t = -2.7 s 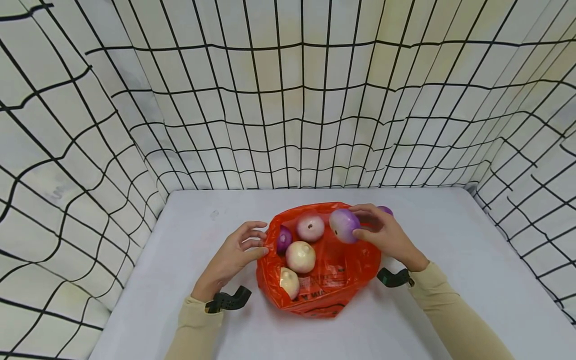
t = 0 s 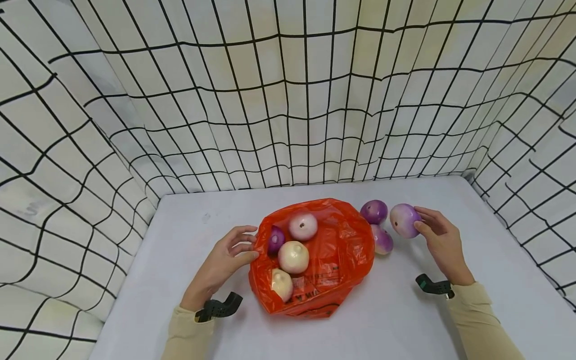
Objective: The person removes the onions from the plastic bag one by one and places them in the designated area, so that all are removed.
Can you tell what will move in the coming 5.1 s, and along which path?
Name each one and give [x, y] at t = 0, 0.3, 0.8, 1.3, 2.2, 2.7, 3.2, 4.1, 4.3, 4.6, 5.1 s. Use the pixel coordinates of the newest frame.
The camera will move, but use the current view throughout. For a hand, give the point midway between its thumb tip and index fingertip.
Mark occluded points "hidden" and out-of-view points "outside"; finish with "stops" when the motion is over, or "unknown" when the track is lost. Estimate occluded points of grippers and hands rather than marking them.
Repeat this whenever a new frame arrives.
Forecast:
right hand: [402, 214] [399, 218] [395, 223] [393, 223] [394, 218] [381, 214] [365, 211] [340, 211] [335, 210] [322, 210] [301, 220]

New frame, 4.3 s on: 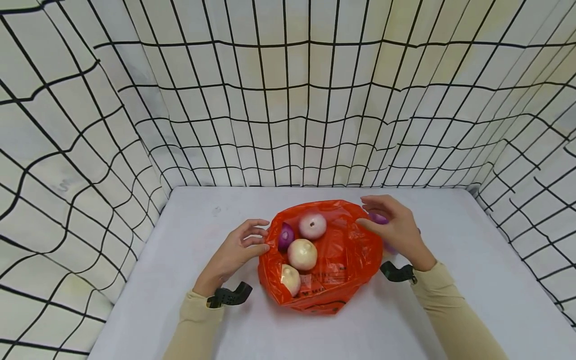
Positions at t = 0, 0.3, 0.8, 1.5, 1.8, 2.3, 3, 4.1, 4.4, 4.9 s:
cream onion with purple base: [302, 254] [302, 254] [302, 254] [302, 254] [302, 254] [303, 253] [305, 253] [310, 243] [319, 237] [338, 230]
right hand: [349, 211] [336, 210] [316, 218] [300, 241] [299, 246] [297, 250] [296, 251] [305, 243] [315, 237] [333, 231]

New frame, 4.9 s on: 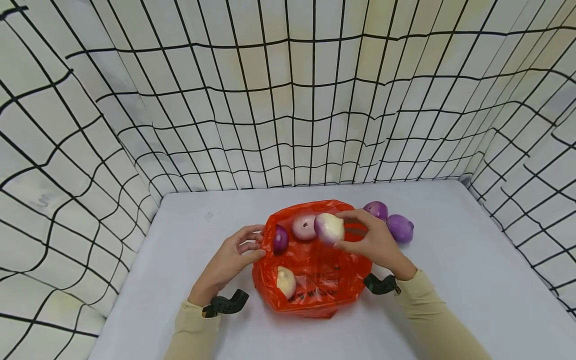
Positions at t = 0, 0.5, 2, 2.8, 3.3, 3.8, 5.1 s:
cream onion with purple base: [329, 229] [351, 222] [419, 215] [433, 226] [431, 232] [429, 236] hidden
right hand: [324, 231] [346, 224] [411, 218] [425, 229] [423, 234] [420, 236] [378, 219]

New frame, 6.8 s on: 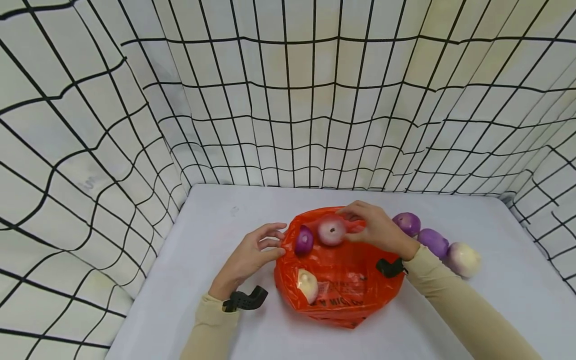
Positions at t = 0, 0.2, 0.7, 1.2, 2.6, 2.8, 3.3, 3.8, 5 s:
pale pink and purple onion: [332, 230] [332, 230] [331, 230] [326, 234] [332, 238] [335, 238] [342, 239] [348, 239] [377, 238]
right hand: [328, 225] [326, 225] [323, 225] [317, 230] [321, 239] [323, 239] [332, 239] [338, 239] [368, 238]

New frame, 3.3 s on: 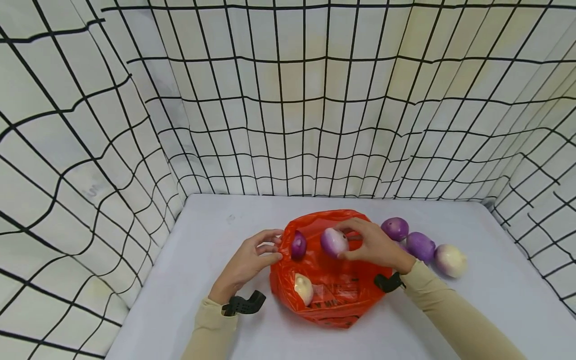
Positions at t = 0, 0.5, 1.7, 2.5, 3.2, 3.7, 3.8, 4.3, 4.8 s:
pale pink and purple onion: [335, 242] [341, 242] [368, 240] [401, 234] [422, 248] [426, 261] [427, 263] [427, 270] [427, 275]
right hand: [324, 242] [330, 242] [358, 240] [394, 234] [415, 246] [419, 260] [418, 262] [418, 269] [417, 275]

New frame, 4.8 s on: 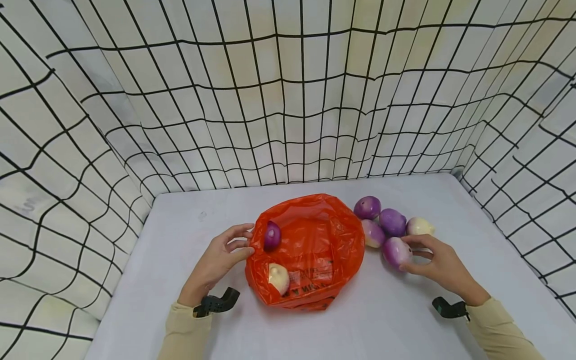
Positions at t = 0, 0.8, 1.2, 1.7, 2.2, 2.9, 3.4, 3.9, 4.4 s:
right hand: [388, 253] [387, 244] [360, 234] [324, 229] [294, 234] [274, 256] [268, 269] [263, 278] [260, 278]

